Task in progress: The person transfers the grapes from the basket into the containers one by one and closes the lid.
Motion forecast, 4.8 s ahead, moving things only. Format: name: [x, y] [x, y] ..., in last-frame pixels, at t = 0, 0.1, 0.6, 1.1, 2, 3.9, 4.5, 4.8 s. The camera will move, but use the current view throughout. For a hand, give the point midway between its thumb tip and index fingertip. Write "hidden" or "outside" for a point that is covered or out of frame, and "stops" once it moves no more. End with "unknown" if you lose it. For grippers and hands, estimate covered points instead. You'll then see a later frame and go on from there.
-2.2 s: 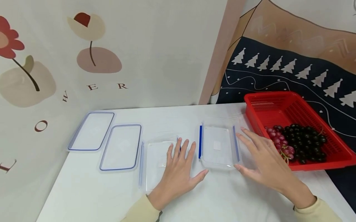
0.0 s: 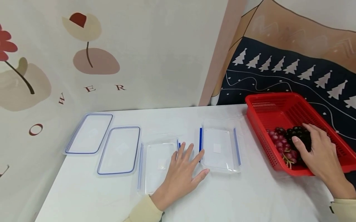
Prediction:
bunch of black grapes: [314, 152] [314, 152] [314, 152] [314, 152] [311, 149] [314, 132] [287, 134] [266, 136]
right hand: [296, 131] [298, 131] [303, 130] [310, 130] [316, 141] [340, 126] [306, 122] [284, 123]

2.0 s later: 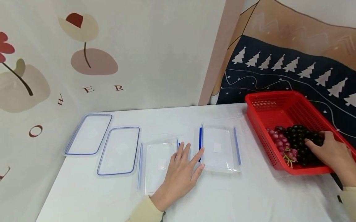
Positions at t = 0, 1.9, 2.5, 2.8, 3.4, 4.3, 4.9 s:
bunch of black grapes: [311, 148] [315, 131] [288, 134] [266, 137] [249, 143] [234, 152] [229, 147]
right hand: [317, 139] [341, 125] [307, 121] [285, 122] [261, 128] [241, 135] [234, 127]

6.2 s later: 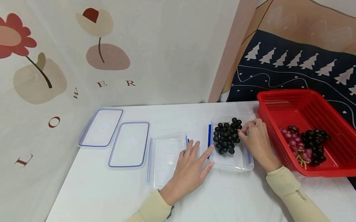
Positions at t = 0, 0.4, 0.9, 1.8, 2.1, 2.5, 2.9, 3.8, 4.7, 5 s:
bunch of black grapes: [227, 136] [225, 136] [225, 137] [225, 138] [225, 138] [228, 142] [227, 145] stops
right hand: [239, 132] [229, 131] [215, 142] [218, 144] [220, 147] [227, 149] [222, 155] [221, 133] [220, 131] [225, 127]

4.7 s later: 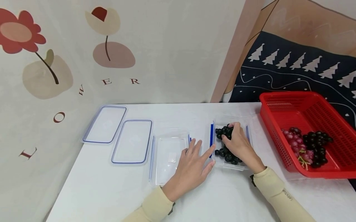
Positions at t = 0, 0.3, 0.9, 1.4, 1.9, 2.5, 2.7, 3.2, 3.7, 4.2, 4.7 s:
bunch of black grapes: [226, 145] [227, 143] [226, 147] [227, 141] [225, 141] stops
right hand: [222, 130] [227, 126] [218, 135] [225, 128] [219, 125] [227, 134] [223, 137] [222, 138] [217, 138] [218, 134] [218, 135]

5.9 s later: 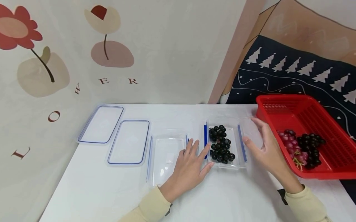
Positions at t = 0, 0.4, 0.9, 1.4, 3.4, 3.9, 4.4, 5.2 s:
bunch of black grapes: [311, 149] [311, 149] [311, 149] [311, 149] hidden hidden [313, 146] [325, 134]
right hand: [244, 128] [260, 125] [273, 127] [287, 127] unknown

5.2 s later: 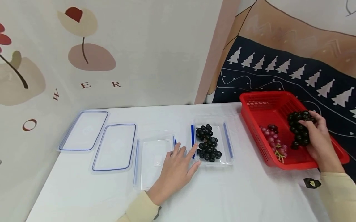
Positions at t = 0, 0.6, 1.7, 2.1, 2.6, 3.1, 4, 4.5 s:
bunch of black grapes: [300, 128] [288, 124] [241, 132] [229, 136] [221, 133] [218, 135] [216, 136] [215, 136]
right hand: [300, 116] [290, 112] [240, 118] [227, 123] [215, 127] [217, 125] [213, 129] [211, 132]

